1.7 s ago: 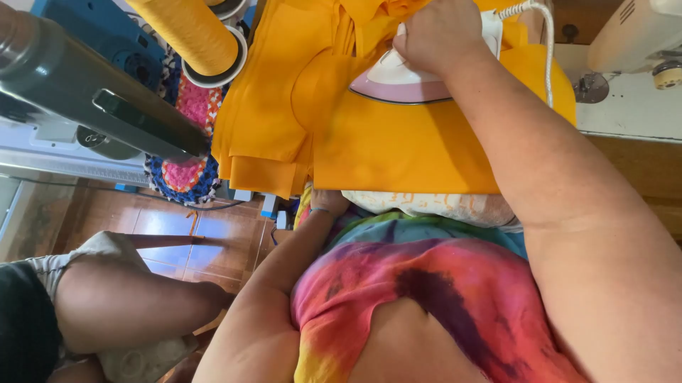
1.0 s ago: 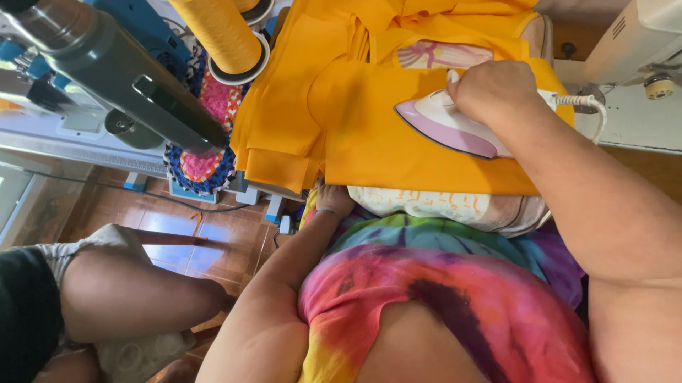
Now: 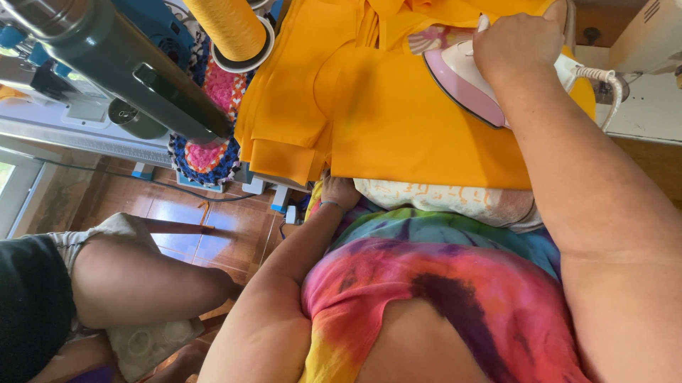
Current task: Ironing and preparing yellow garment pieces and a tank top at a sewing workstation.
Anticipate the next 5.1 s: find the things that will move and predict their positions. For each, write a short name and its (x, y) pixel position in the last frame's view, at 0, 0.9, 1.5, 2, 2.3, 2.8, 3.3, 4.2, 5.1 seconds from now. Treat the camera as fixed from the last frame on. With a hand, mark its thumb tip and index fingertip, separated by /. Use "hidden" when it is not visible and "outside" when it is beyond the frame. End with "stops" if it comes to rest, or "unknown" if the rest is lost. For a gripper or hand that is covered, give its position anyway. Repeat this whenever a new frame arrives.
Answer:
white and lilac clothes iron: (490, 81) (495, 94) (476, 117) (464, 92) (462, 75) (457, 63) (458, 63) (460, 66) (479, 115)
right hand: (486, 17)/(508, 56) (487, 41)/(506, 64) (466, 75)/(490, 109) (448, 44)/(472, 74) (446, 30)/(469, 48) (439, 18)/(462, 35) (442, 14)/(469, 26) (444, 15)/(467, 32) (465, 85)/(487, 97)

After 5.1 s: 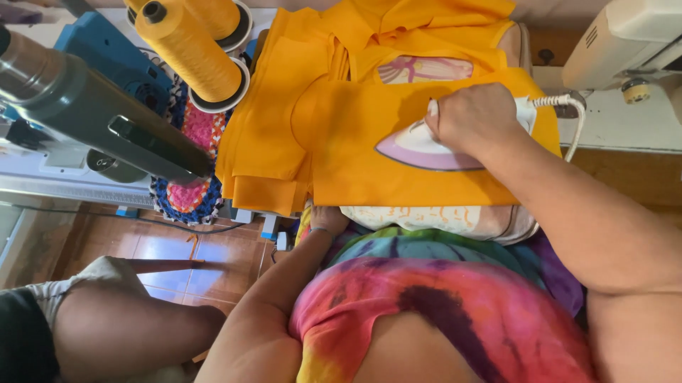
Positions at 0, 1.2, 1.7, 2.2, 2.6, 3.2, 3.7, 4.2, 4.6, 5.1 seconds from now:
white and lilac clothes iron: (450, 138) (449, 118) (462, 122) (460, 106) (471, 120) (448, 141) (443, 113) (438, 110) (420, 107) (455, 118)
right hand: (433, 112)/(455, 121) (419, 74)/(447, 93) (435, 82)/(463, 99) (440, 58)/(465, 74) (450, 75)/(479, 86) (421, 112)/(453, 123) (417, 77)/(453, 86) (412, 75)/(449, 95) (392, 69)/(427, 91) (434, 77)/(466, 99)

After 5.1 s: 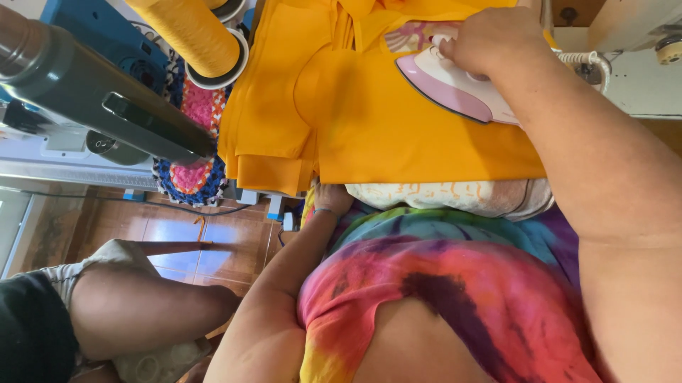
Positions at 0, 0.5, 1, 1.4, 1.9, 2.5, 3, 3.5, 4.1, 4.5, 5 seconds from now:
white and lilac clothes iron: (467, 85) (459, 129) (427, 141) (448, 73) (458, 68) (462, 67) (460, 73) (445, 70) (456, 84) (457, 71) (467, 81)
right hand: (444, 40)/(478, 64) (429, 87)/(472, 105) (398, 116)/(421, 115) (428, 28)/(461, 38) (440, 14)/(477, 32) (437, 15)/(480, 32) (429, 39)/(469, 51) (412, 31)/(448, 45) (421, 41)/(461, 59) (426, 19)/(459, 43) (436, 28)/(467, 46)

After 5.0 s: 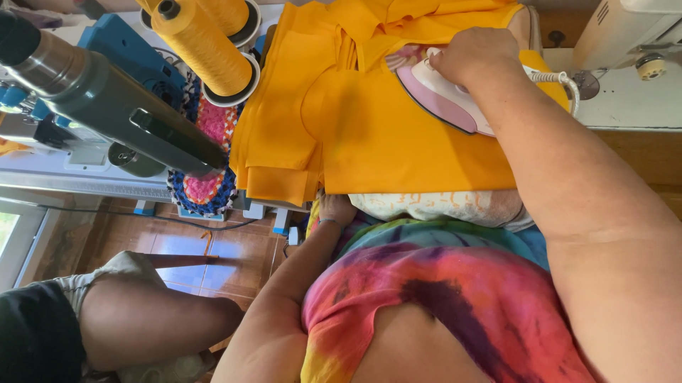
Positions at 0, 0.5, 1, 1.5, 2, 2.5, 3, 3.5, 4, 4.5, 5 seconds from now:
white and lilac clothes iron: (458, 94) (451, 135) outside outside outside stops
yellow tank top: (416, 113) (416, 113) (416, 113) (416, 113) (416, 113) (437, 107) (434, 119) (452, 175) (453, 166) (450, 157) (463, 154)
left hand: (358, 195)/(350, 190) (359, 195)/(349, 184) (356, 200)/(349, 191) (358, 218)/(350, 200) (337, 130)/(337, 117) (345, 99)/(326, 91) (345, 104)/(338, 108) (342, 247)/(344, 241) (371, 180)/(374, 173) (368, 39)/(371, 25) (306, 111)/(309, 94)
right hand: (433, 50)/(463, 65) (419, 117)/(451, 119) outside outside (611, 185)/(610, 169) (555, 152)/(572, 130) (576, 163)/(578, 152) (600, 212)/(603, 208) (564, 160)/(565, 152) (557, 167)/(558, 158) (554, 164)/(554, 149)

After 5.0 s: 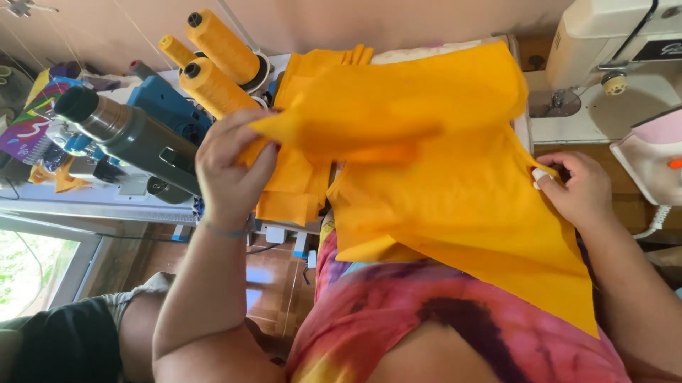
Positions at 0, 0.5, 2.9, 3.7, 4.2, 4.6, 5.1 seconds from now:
yellow tank top: (437, 170) (431, 206) (460, 157) (604, 88) (412, 153) (392, 149) (396, 183)
left hand: (278, 138)/(278, 125) (340, 158)/(341, 149) (201, 3)/outside unknown
right hand: (540, 177)/(541, 163) (512, 142)/(516, 121) unknown

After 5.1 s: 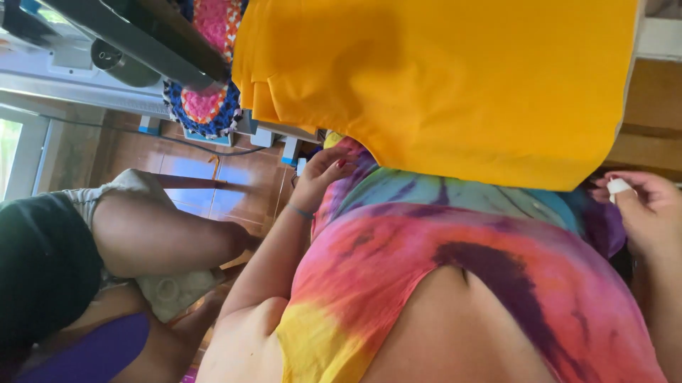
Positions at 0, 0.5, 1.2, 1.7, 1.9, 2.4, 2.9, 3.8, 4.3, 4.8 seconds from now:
yellow tank top: (453, 80) (466, 80) (463, 75) (466, 77) (466, 76) (465, 78) (460, 78) (449, 61) (459, 85) (461, 92)
left hand: (341, 163)/(347, 151) (397, 115)/(392, 106) (368, 145)/(368, 146) (392, 110)/(390, 109) (399, 109)/(396, 104) (405, 106)/(398, 109) (334, 174)/(333, 176) (380, 143)/(376, 134) (369, 155)/(361, 149) (301, 139)/(298, 110)
right hand: (614, 178)/(611, 176) (586, 178)/(589, 176) (584, 185)/(587, 180) (568, 186)/(564, 183) (578, 196)/(573, 192) (565, 193)/(561, 188) (567, 196)/(561, 190) (574, 188)/(596, 162) (551, 203)/(545, 180) (577, 217)/(574, 179)

